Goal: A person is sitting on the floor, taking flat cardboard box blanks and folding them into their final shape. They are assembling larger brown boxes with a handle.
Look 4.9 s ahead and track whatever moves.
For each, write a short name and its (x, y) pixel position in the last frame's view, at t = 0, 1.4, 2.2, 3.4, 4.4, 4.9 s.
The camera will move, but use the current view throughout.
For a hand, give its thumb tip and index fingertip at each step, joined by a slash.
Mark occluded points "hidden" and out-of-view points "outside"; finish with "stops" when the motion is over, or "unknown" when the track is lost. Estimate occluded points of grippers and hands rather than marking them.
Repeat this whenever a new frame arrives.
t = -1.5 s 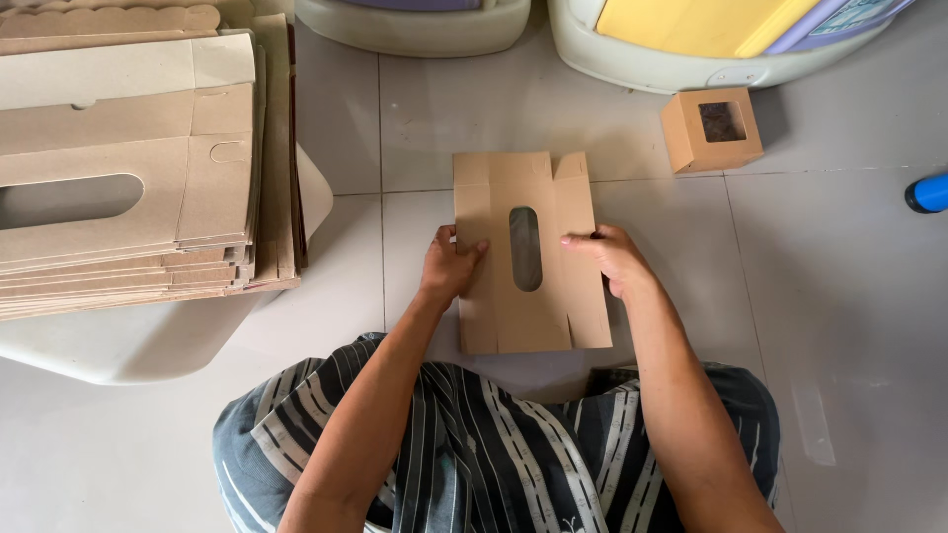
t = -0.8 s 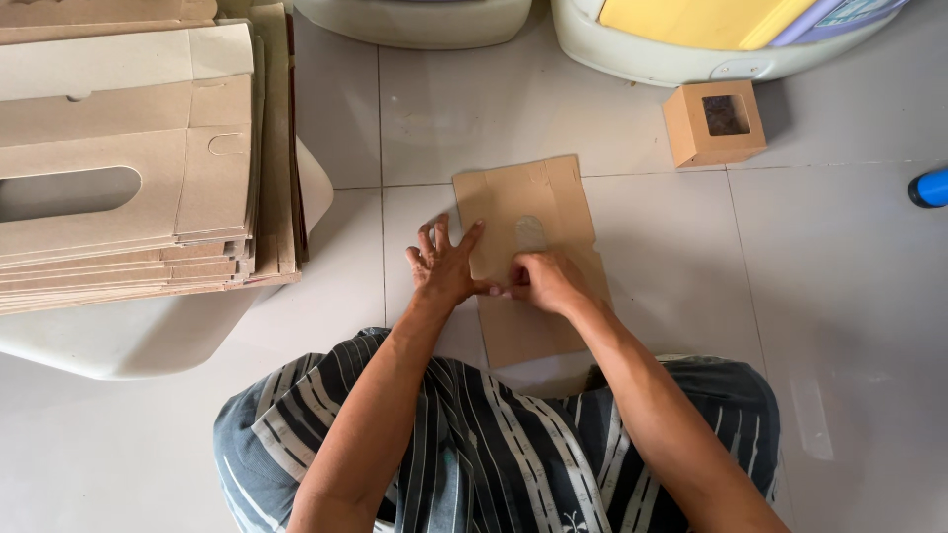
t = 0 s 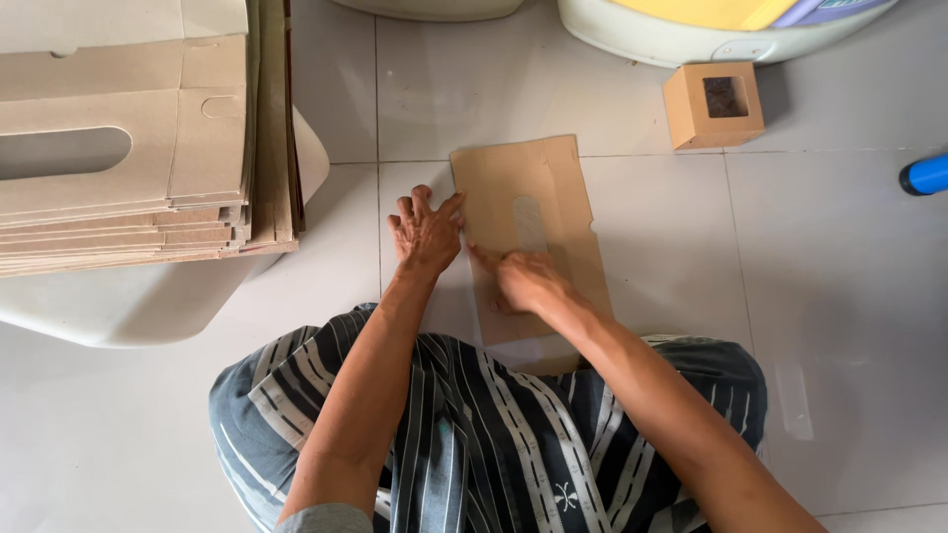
brown cardboard box blank with oval window: (530, 244) (538, 265) (525, 250) (468, 244) stops
left hand: (461, 220)/(459, 198) (515, 239)/(484, 209) (459, 182)/(470, 192) (521, 291)/(531, 217) (524, 289)/(533, 244) (501, 295)/(521, 236)
right hand: (496, 308)/(484, 270) (556, 236)/(594, 228) (500, 268)/(471, 243) (530, 246)/(524, 229) (564, 305)/(569, 282) (530, 271)/(578, 237)

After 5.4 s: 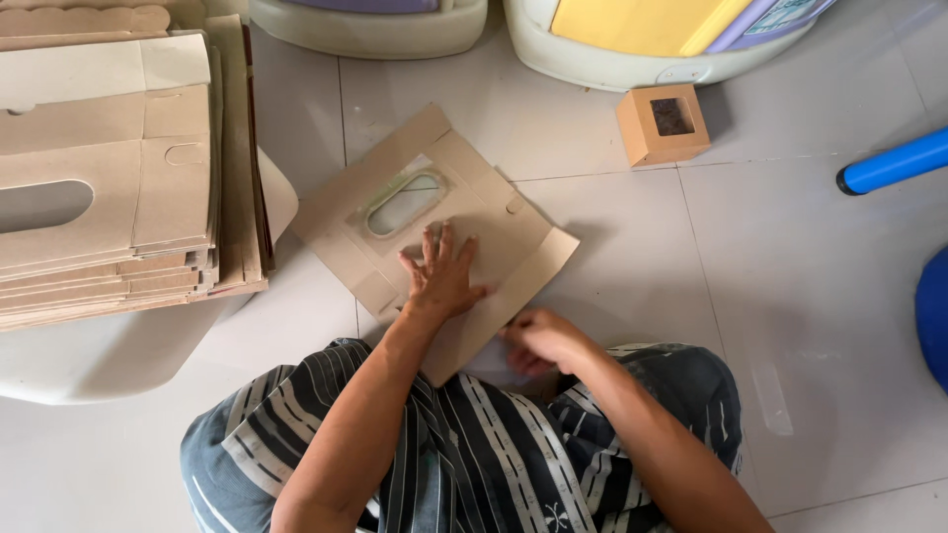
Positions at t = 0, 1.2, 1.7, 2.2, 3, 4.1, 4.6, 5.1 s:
brown cardboard box blank with oval window: (438, 241) (459, 248) (452, 244) (453, 244) (474, 254) (462, 260) stops
left hand: (488, 293)/(474, 239) (477, 344)/(509, 275) (504, 335)/(508, 265) (521, 320)/(510, 266) (517, 327)/(517, 287) (520, 329)/(511, 265) stops
right hand: (501, 330)/(504, 342) (541, 256)/(543, 261) (521, 295)/(514, 269) (533, 310)/(534, 305) (547, 266)/(575, 250) (522, 276)/(520, 250) (522, 281)/(529, 266) (534, 236)/(563, 220)

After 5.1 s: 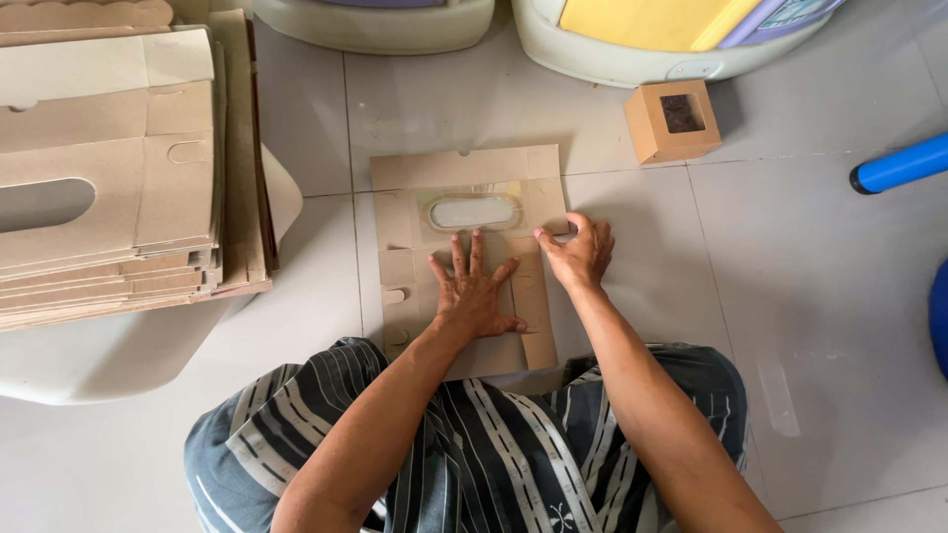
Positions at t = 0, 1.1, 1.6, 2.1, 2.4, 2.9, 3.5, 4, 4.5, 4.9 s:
brown cardboard box blank with oval window: (468, 262) (461, 262) (462, 263) (462, 265) (462, 266) (461, 265) (479, 223) (477, 221) stops
left hand: (527, 333)/(514, 263) (529, 337)/(514, 266) (528, 336)/(513, 267) (527, 335)/(515, 264) (530, 333)/(514, 266) (489, 257)/(472, 223) (429, 255)/(402, 233) (452, 232)/(447, 237) (447, 250)/(439, 235) (439, 248)/(444, 245)
right hand: (540, 235)/(569, 219) (515, 230)/(529, 202) (504, 216)/(518, 191) (501, 204)/(516, 179) (499, 188)/(515, 165) (512, 270)/(553, 223) (528, 230)/(517, 211) (489, 261)/(486, 252) (465, 305)/(482, 272) (462, 319)/(467, 282)

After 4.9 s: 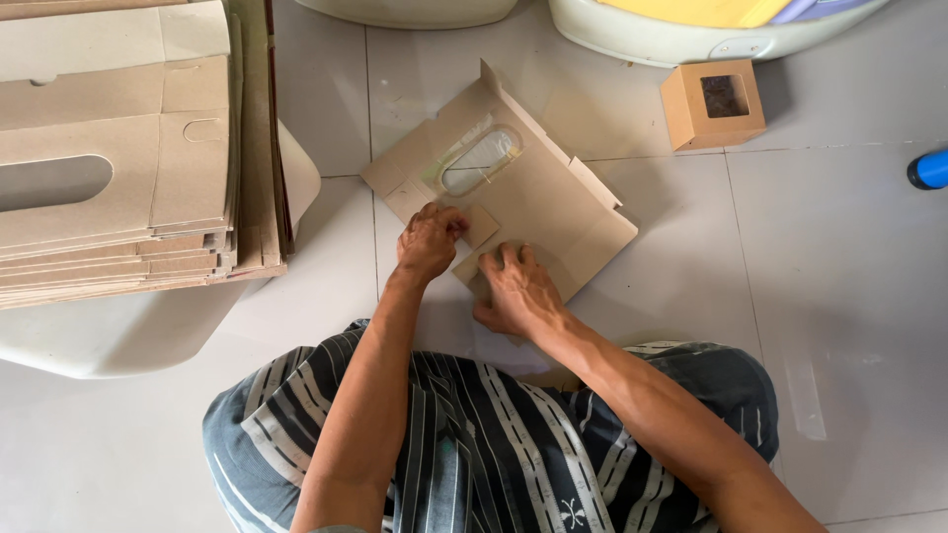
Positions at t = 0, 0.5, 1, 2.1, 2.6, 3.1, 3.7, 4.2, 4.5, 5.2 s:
brown cardboard box blank with oval window: (499, 200) (498, 198) (498, 199) (499, 198) (499, 195) (503, 196) (503, 197) (501, 193) (511, 189) (553, 205)
left hand: (458, 233)/(463, 230) (485, 251)/(467, 229) (486, 253)/(466, 228) (485, 256)/(467, 228) (497, 252)/(467, 229) (504, 263)/(482, 247) (515, 275)/(482, 248) (511, 273)/(480, 247) (469, 213)/(452, 213) (452, 238)/(430, 219)
right hand: (480, 307)/(487, 268) (519, 257)/(529, 253) (495, 258)/(513, 231) (501, 243)/(512, 210) (527, 322)/(541, 284) (515, 340)/(532, 300) (536, 291)/(569, 276) (522, 291)/(553, 276) (539, 295)/(553, 280) (517, 311)/(516, 264)

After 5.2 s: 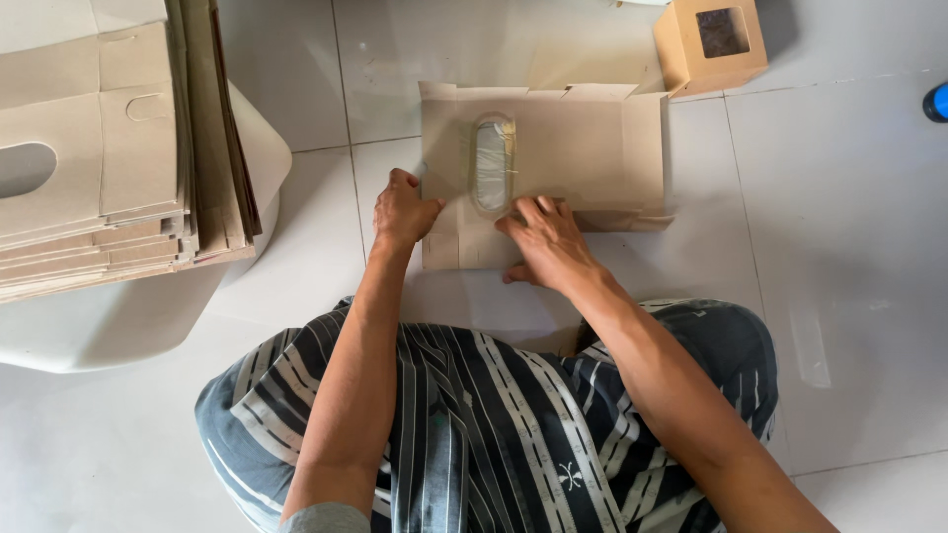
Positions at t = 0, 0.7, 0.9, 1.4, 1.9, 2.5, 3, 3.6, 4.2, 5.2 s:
brown cardboard box blank with oval window: (542, 166) (550, 161) (549, 159) (549, 154) (549, 153) (549, 153) (544, 172) (524, 193) (493, 201) (498, 229)
left hand: (440, 207)/(416, 189) (436, 218)/(434, 190) (430, 228)/(438, 198) (480, 218)/(434, 196) (453, 228)/(421, 191) (448, 230)/(422, 196) (435, 192)/(404, 165) (423, 145)/(447, 133) (481, 113)/(493, 150) (524, 156)/(523, 152)
right hand: (509, 279)/(506, 230) (504, 261)/(503, 237) (507, 224)/(508, 217) (514, 214)/(520, 197) (519, 227)/(520, 205) (480, 229)/(512, 202) (474, 247)/(483, 244) (557, 139)/(583, 88) (547, 142)/(540, 127) (589, 144)/(583, 147)

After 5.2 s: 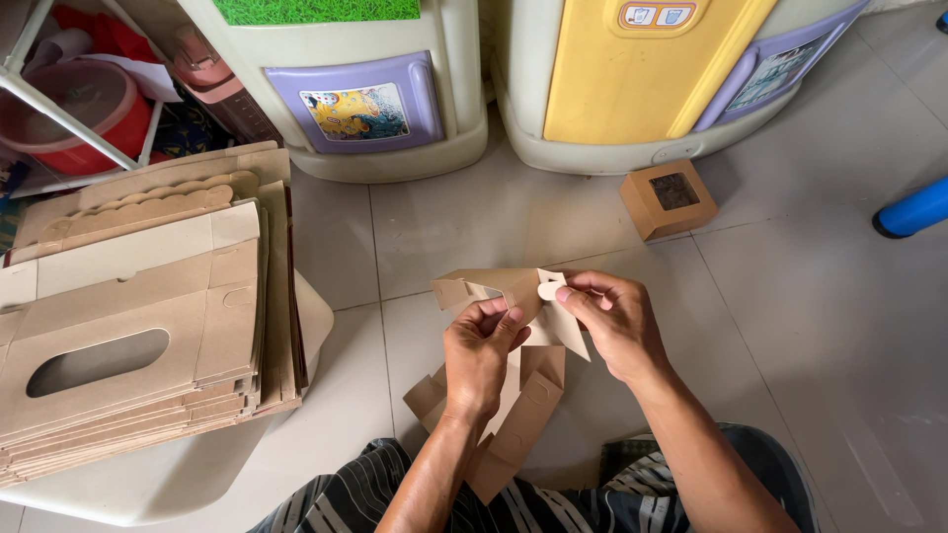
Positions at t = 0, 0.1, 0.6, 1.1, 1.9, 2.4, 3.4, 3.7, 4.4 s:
brown cardboard box blank with oval window: (501, 367) (500, 367) (494, 370) (494, 371) (493, 368) (500, 364) (506, 376) (498, 370) (532, 339)
left hand: (515, 306)/(515, 302) (516, 305)/(523, 303) (512, 306)/(515, 310) (515, 310)/(517, 314) (511, 307)/(515, 310) (512, 309)/(517, 309) (490, 294)/(516, 313) (474, 289)/(482, 313) (498, 301)/(499, 304)
right hand: (567, 293)/(564, 295) (553, 289)/(550, 291) (544, 301)/(537, 297) (545, 307)/(539, 300) (543, 307)/(536, 300) (543, 314)/(538, 307) (520, 322)/(533, 306) (534, 309)/(531, 291) (590, 310)/(600, 227)

